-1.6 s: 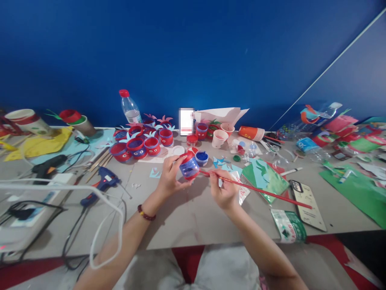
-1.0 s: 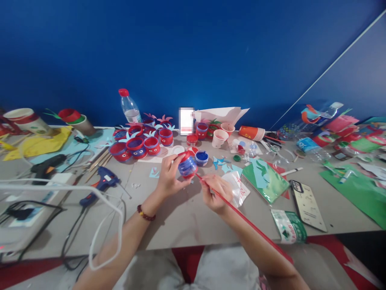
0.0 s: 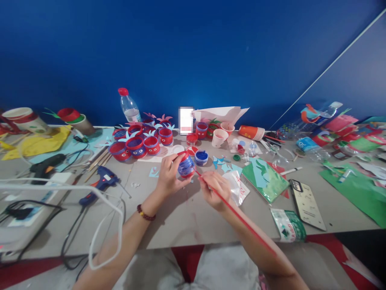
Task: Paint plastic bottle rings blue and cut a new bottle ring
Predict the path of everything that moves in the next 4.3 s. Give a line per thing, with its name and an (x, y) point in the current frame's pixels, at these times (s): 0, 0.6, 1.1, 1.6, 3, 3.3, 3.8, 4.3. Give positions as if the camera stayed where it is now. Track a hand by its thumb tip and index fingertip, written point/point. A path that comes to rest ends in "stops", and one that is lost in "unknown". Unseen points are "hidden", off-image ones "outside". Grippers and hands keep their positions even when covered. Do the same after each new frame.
long red paintbrush: (234, 211) (247, 199) (236, 216) (245, 197) (245, 196) (231, 218) (238, 208) (235, 218)
right hand: (202, 179)/(200, 181) (209, 173)/(205, 177) (196, 188)/(192, 188) (206, 177)/(201, 179) (211, 172)/(206, 175) (199, 182)/(195, 183) stops

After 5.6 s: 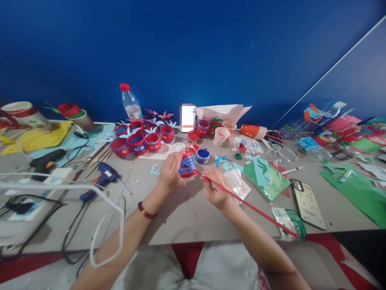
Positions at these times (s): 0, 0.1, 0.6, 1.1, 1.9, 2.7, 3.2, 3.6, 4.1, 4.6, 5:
long red paintbrush: (244, 202) (247, 201) (246, 201) (251, 198) (236, 210) (249, 199) (240, 218) (246, 207) (256, 195) (241, 208) (250, 199)
left hand: (195, 173)/(186, 148) (195, 172)/(185, 148) (195, 170)/(185, 148) (195, 171)/(184, 149) (197, 172)/(185, 151) (197, 173)/(189, 154) (198, 175)/(189, 154) (199, 175)/(191, 155) (198, 174)/(188, 153) stops
right hand: (205, 178)/(199, 179) (207, 175)/(203, 177) (205, 181)/(199, 180) (211, 173)/(206, 175) (203, 176)/(201, 174) (207, 175)/(203, 175) (204, 179)/(200, 179) (203, 180)/(197, 179) (215, 170)/(210, 170) (198, 183)/(192, 184) (208, 174)/(204, 176)

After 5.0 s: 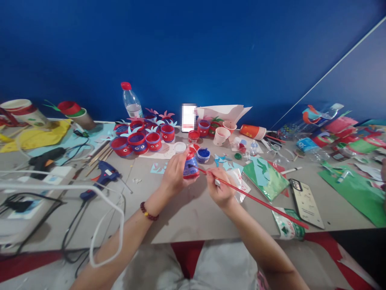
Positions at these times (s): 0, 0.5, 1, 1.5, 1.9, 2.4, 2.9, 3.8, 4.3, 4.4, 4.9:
long red paintbrush: (251, 197) (238, 213) (244, 194) (233, 213) (230, 210) (247, 197) (243, 173) (226, 174) (239, 157) (240, 158) (250, 160)
left hand: (198, 172)/(189, 149) (195, 170)/(187, 148) (196, 170)/(187, 146) (194, 169)/(184, 144) (195, 169)/(185, 145) (193, 168)/(183, 144) (195, 173)/(183, 143) (194, 181)/(194, 155) (190, 171)/(188, 150) stops
right hand: (209, 173)/(205, 175) (197, 183)/(194, 183) (206, 175)/(200, 178) (199, 181)/(196, 182) (193, 185)/(189, 186) (209, 174)/(204, 177) (224, 158)/(216, 154) (200, 182)/(207, 153) (226, 155)/(223, 155) (225, 155)/(222, 156) (221, 158)/(219, 159)

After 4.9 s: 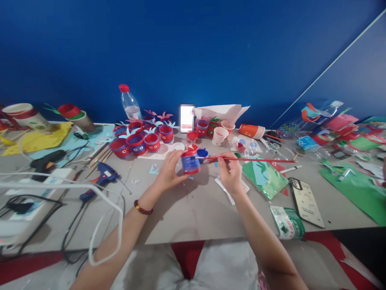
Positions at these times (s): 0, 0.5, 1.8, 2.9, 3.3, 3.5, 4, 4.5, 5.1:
long red paintbrush: (247, 160) (250, 174) (238, 184) (239, 178) (235, 183) (236, 182) (241, 179) (246, 172) (230, 193)
right hand: (218, 158)/(216, 158) (216, 163)/(211, 161) (201, 175)/(194, 173) (206, 170)/(201, 169) (204, 172)/(199, 173) (200, 175)/(195, 173) (207, 170)/(202, 169) (213, 164)/(208, 164) (198, 179)/(192, 177)

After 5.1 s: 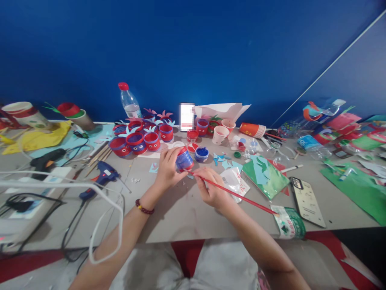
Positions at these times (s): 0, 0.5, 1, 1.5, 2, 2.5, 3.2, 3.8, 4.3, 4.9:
red and blue painted plastic bottle ring: (185, 160) (184, 160) (185, 160) (189, 160) (195, 162) (196, 165) (190, 160) (190, 163) stops
long red paintbrush: (230, 192) (240, 179) (230, 187) (246, 181) (222, 174) (220, 171) (243, 158) (245, 160) (242, 190) (242, 180)
left hand: (189, 168)/(184, 148) (188, 167)/(183, 147) (189, 168)/(184, 148) (192, 171)/(187, 149) (191, 175)/(187, 149) (193, 177)/(191, 153) (187, 170)/(186, 150) (190, 172)/(190, 153) (190, 173)/(192, 154) (190, 173)/(193, 155)
right hand: (198, 178)/(192, 176) (209, 167)/(204, 166) (197, 178)/(190, 175) (214, 162)/(209, 160) (198, 177)/(209, 156) (201, 178)/(206, 154) (221, 154)/(219, 157) (219, 154)/(219, 158) (208, 168)/(204, 171) (207, 169)/(204, 171)

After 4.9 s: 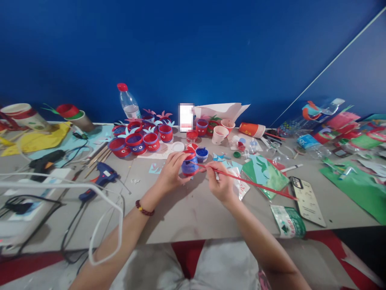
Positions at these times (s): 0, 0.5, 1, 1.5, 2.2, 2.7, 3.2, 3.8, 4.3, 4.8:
long red paintbrush: (242, 180) (242, 195) (243, 182) (249, 182) (238, 197) (247, 190) (233, 207) (247, 188) (241, 197) (245, 181)
left hand: (190, 173)/(192, 155) (190, 172)/(192, 155) (191, 173)/(193, 154) (191, 172)/(192, 154) (193, 174)/(192, 156) (191, 173)/(191, 155) (192, 173)/(191, 154) (192, 174)/(191, 154) (192, 171)/(190, 153) (191, 169)/(185, 150)
right hand: (207, 169)/(204, 171) (207, 170)/(204, 172) (207, 169)/(204, 171) (217, 164)/(211, 168) (202, 176)/(196, 176) (211, 169)/(206, 172) (200, 178)/(195, 179) (213, 166)/(207, 170) (201, 177)/(196, 179) (213, 165)/(209, 170)

